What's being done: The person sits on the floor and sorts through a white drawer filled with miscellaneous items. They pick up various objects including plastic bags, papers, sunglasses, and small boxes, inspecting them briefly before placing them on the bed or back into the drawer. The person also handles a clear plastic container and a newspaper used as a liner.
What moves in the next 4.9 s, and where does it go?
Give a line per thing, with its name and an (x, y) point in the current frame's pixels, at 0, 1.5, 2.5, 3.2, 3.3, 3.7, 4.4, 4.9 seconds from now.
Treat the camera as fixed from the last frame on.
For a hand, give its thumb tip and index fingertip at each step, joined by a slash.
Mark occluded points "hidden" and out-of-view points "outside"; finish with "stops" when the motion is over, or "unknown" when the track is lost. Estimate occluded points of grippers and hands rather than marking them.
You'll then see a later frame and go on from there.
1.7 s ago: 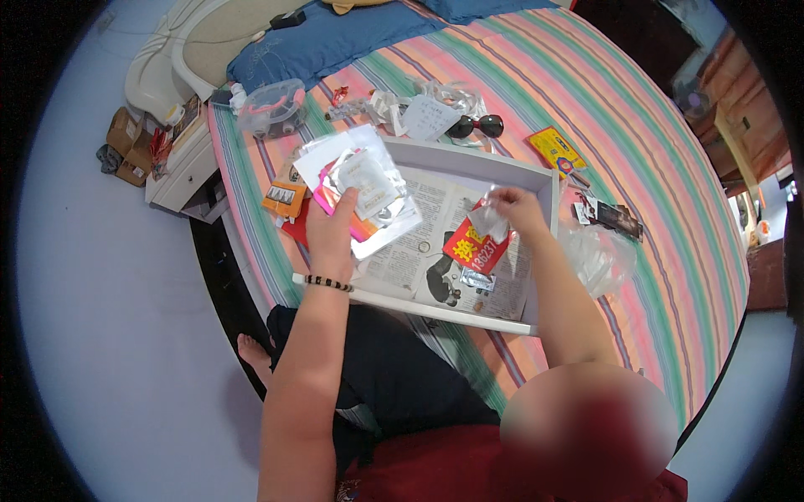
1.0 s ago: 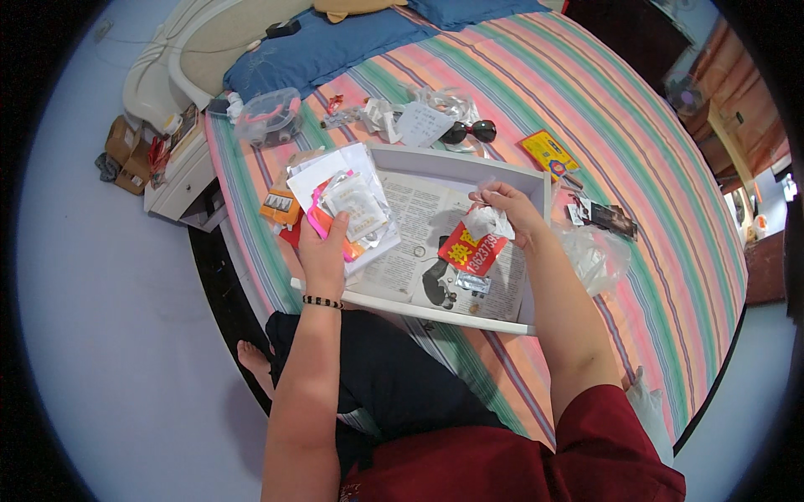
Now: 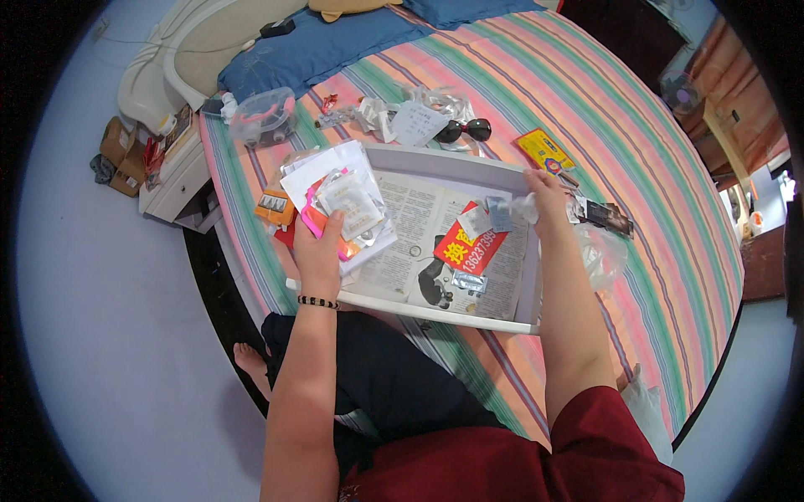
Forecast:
stack of papers and plastic packets: (339, 205) (339, 203) (338, 203) (339, 202) (338, 204) (339, 201) (311, 199) (331, 199)
red card with yellow lettering and white back: (469, 245) (458, 207) (454, 189) (474, 169) (511, 164) (535, 182) (441, 196) (305, 106)
left hand: (338, 213)/(326, 201) (339, 213)/(328, 204) (337, 213)/(326, 205) (339, 213)/(327, 205) (339, 213)/(327, 205) (338, 211)/(329, 203) (314, 214)/(305, 211) (333, 216)/(322, 210)
right hand: (526, 175)/(524, 174) (481, 195)/(475, 196) (491, 201)/(480, 198) (499, 170)/(495, 161) (523, 161)/(518, 153) (539, 170)/(542, 158) (452, 130)/(448, 157) (372, 76)/(374, 94)

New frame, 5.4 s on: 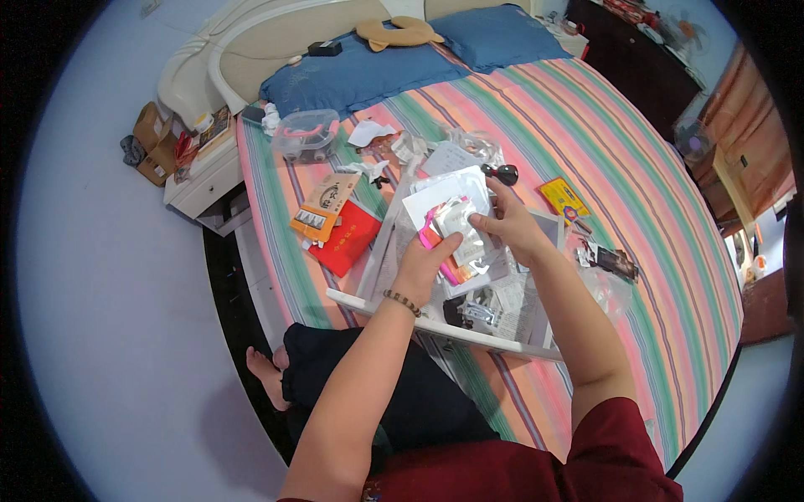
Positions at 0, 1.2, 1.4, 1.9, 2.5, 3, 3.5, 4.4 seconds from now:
stack of papers and plastic packets: (452, 223) (397, 226) (387, 231) (391, 232) (390, 233) (389, 230) (389, 227) (372, 228)
light blue paper slip: hidden (488, 245) (482, 240) (521, 221) (475, 221) (443, 242) (437, 254) (421, 249)
left hand: (456, 236)/(456, 222) (401, 234)/(392, 224) (396, 242)/(384, 234) (398, 249)/(382, 242) (400, 249)/(386, 242) (402, 249)/(388, 241) (402, 250)/(392, 240) (388, 246)/(381, 238)
right hand: (475, 213)/(485, 183) (505, 240)/(501, 236) (499, 236)/(494, 232) (506, 209)/(491, 218) (470, 229)/(467, 220) (460, 238)/(464, 214) (453, 245)/(455, 232) (442, 261)/(438, 249)

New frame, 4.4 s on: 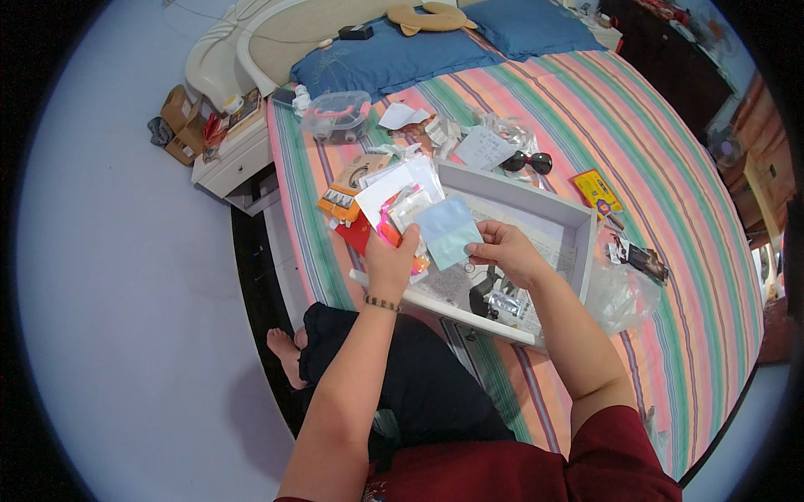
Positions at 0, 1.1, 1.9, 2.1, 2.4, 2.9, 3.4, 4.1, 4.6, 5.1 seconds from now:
stack of papers and plastic packets: (400, 207) (407, 211) (435, 214) (435, 215) (423, 210) (415, 210) (421, 220) (416, 219) (409, 216) (394, 214)
light blue paper slip: (448, 231) (481, 224) (460, 254) (457, 254) (455, 241) (447, 239) (490, 224) (597, 224) (609, 240) (609, 240)
left hand: (415, 226)/(408, 218) (415, 226)/(404, 217) (437, 240)/(431, 222) (439, 243)/(432, 222) (433, 234)/(421, 218) (424, 229)/(416, 216) (421, 227)/(415, 216) (417, 227)/(405, 212) (409, 225)/(398, 210) (398, 227)/(381, 214)
right hand: (470, 245)/(466, 233) (492, 224)/(492, 199) (473, 231)/(474, 222) (471, 232)/(474, 222) (467, 235)/(472, 219) (474, 234)/(469, 217) (501, 219)/(496, 204) (630, 224)/(613, 207) (563, 208)/(558, 208) (556, 283)/(555, 277)

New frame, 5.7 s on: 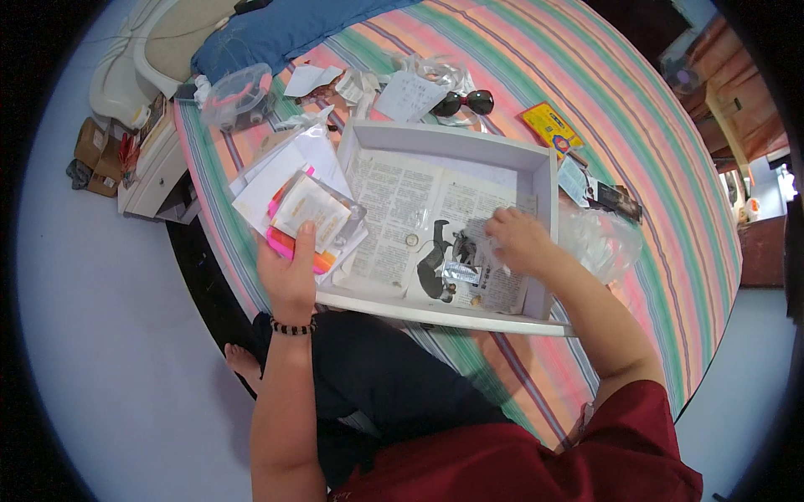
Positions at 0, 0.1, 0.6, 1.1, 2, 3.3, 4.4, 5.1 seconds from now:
small silver and red packet: (462, 272) (459, 272) (457, 267) (451, 231) (445, 206) (424, 194) (429, 202) (449, 204)
left hand: (308, 225)/(282, 203) (309, 224)/(283, 203) (310, 223)/(290, 209) (313, 219)/(295, 206) (315, 217)/(295, 206) (315, 219)/(296, 208) (315, 220)/(294, 208) (320, 219)/(305, 212)
right hand: (499, 254)/(496, 235) (471, 282)/(471, 261) (467, 282)/(470, 264) (448, 226)/(448, 226) (445, 197)/(435, 193) (442, 202)/(443, 195) (436, 219)/(428, 176) (448, 206)/(444, 190)

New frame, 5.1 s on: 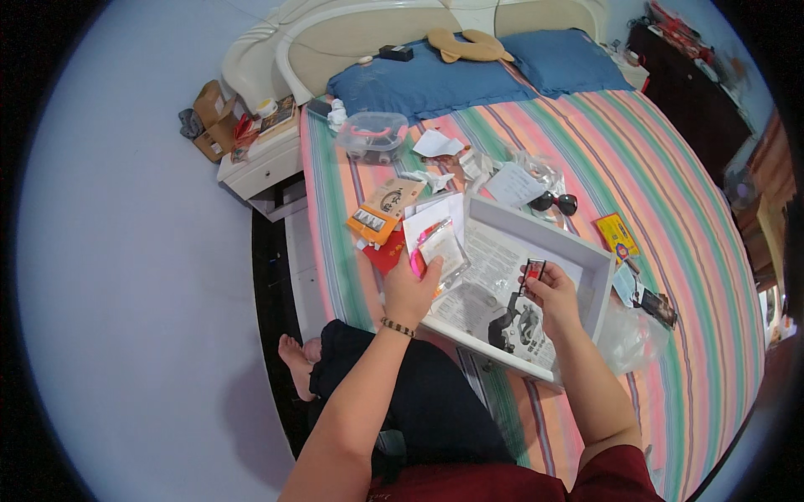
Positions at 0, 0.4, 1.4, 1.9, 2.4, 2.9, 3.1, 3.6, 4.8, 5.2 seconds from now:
stack of papers and plastic packets: (435, 241) (450, 249) (473, 275) stops
small silver and red packet: (533, 276) (538, 274) (508, 186) (420, 134) (412, 144) (577, 233) (591, 293) (580, 290) stops
clear plastic container: (373, 141) (373, 141) (373, 141) (372, 141) (366, 148) (504, 214) (535, 280) (526, 279) (519, 290) (520, 294)
clear lid with pink handle: (373, 131) (373, 131) (373, 131) (369, 132) (361, 141) (505, 203) (539, 268) (530, 269) (524, 282) (527, 288)
left hand: (439, 259)/(424, 250) (449, 263)/(437, 250) (463, 246)/(457, 239) (366, 142)/(368, 143) (359, 158)/(361, 165) (468, 233)/(488, 248) (501, 296)/(497, 306) (493, 256)/(474, 243) (505, 291)/(508, 281) (510, 300)/(506, 293)
right hand: (531, 279)/(530, 266) (531, 276)/(530, 269) (487, 187)/(497, 181) (404, 133)/(414, 139) (398, 150)/(407, 149) (559, 238)/(568, 239) (573, 293)/(579, 294) (563, 288)/(569, 298) (569, 284)/(572, 273) (567, 289)/(564, 278)

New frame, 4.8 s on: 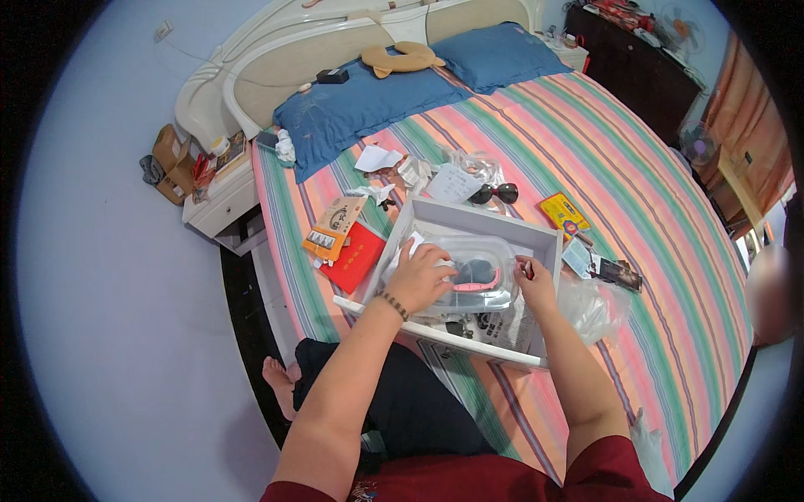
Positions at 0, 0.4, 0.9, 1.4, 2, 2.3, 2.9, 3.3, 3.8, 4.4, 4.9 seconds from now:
small silver and red packet: (528, 269) (525, 270) (518, 276) (476, 288) hidden hidden hidden hidden hidden hidden hidden
clear lid with pink handle: (466, 272) (466, 278) (464, 257) (456, 246) (471, 272) (472, 272) (465, 272) (467, 273) (463, 276) (463, 270) (464, 268)
left hand: (448, 284)/(450, 274) (456, 292)/(450, 286) (440, 259)/(435, 254) (427, 248)/(423, 244) (451, 276)/(449, 270) (451, 275)/(454, 263) (411, 259)/(413, 252) (418, 263)/(416, 253) (421, 265)/(414, 257) (428, 266)/(412, 255) (420, 264)/(410, 248)
right hand: (516, 268)/(518, 256) (515, 272)/(511, 263) (513, 279)/(510, 265) (481, 301)/(484, 250) (517, 264)/(516, 265) (508, 271)/(507, 265) (515, 269)/(514, 258) (517, 268)/(516, 260) (514, 269)/(512, 270) (504, 275)/(519, 267) (499, 272)/(513, 261)

